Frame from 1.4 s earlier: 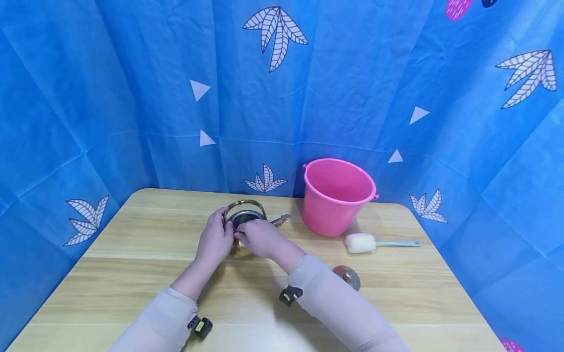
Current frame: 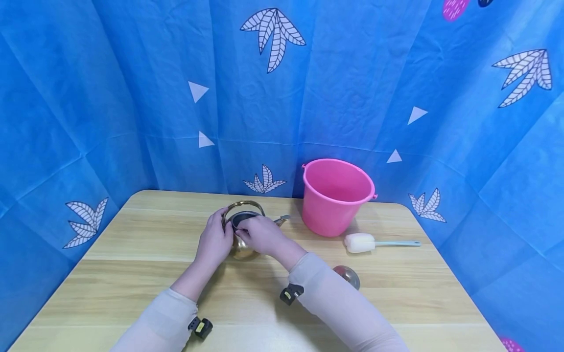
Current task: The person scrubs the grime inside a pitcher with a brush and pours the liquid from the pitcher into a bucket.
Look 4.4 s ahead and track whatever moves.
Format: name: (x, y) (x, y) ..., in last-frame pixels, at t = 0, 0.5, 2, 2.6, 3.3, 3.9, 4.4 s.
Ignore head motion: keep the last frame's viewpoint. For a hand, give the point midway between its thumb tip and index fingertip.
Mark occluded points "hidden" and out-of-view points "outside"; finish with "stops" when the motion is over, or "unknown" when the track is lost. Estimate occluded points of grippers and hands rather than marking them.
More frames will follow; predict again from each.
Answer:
round metal tea strainer: (244, 219) (245, 217) (252, 214) (259, 218) (267, 223) (271, 230) (274, 239)
right hand: (233, 234) (233, 231) (240, 230) (248, 237) (257, 245) (264, 253) (267, 260)

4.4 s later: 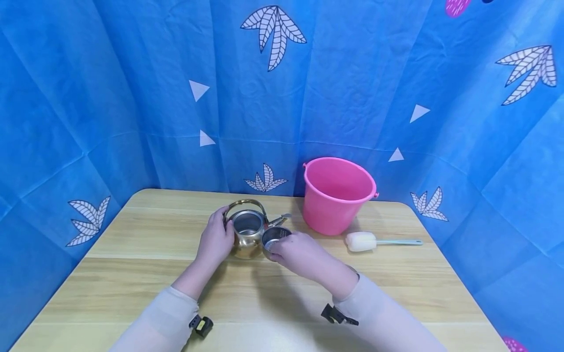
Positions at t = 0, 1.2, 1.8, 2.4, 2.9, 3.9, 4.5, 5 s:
round metal tea strainer: (275, 238) (285, 254) (291, 262) (296, 268) (299, 269) (301, 273) stops
right hand: (267, 259) (282, 276) (291, 282) (299, 289) (302, 292) (306, 299) (307, 297) (308, 294)

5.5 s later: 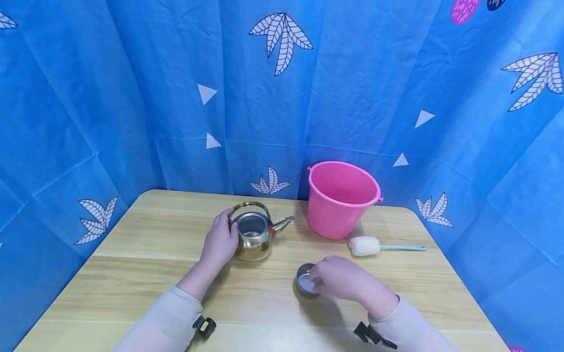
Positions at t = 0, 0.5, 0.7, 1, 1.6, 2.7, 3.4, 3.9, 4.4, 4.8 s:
right hand: (314, 292) (318, 288) (318, 286) (318, 282) (327, 271) (355, 256) (371, 243) (384, 235) (390, 233) (392, 234)

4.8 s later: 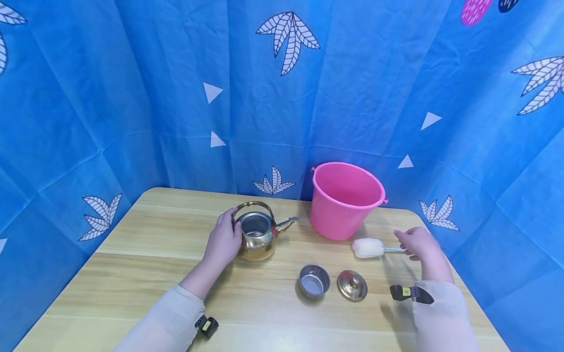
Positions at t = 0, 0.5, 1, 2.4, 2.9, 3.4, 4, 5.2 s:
right hand: (396, 237) (397, 240) (399, 248) (401, 253) (399, 251) (398, 250) (398, 248) (401, 230)

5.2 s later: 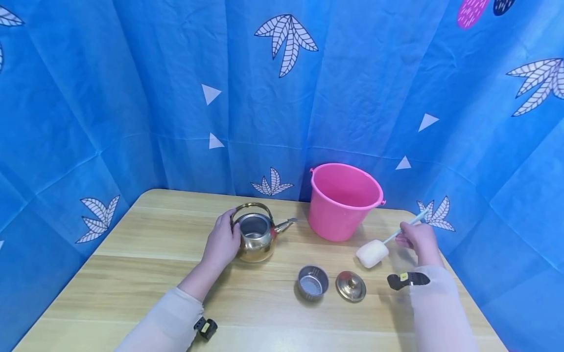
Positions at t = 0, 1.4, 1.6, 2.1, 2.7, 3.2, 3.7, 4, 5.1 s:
white sponge brush with mint-green handle: (390, 239) (392, 228) (393, 226) (394, 223) (394, 217) (394, 214) (392, 212) (386, 209) (366, 199)
right hand: (399, 230) (400, 210) (399, 209) (401, 207) (401, 199) (402, 197) (399, 193) (393, 191) (371, 181)

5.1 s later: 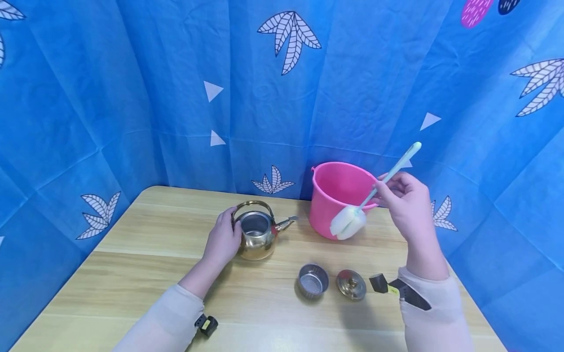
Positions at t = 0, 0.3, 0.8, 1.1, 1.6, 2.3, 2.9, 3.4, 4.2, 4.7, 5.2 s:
white sponge brush with mint-green handle: (368, 198) (361, 195) (344, 191) (332, 192) (317, 192) (299, 193) (288, 196) (280, 202) (273, 206) (269, 209) (265, 209)
right hand: (374, 180) (366, 178) (349, 176) (338, 177) (321, 179) (302, 181) (289, 186) (279, 192) (270, 197) (264, 201) (259, 203)

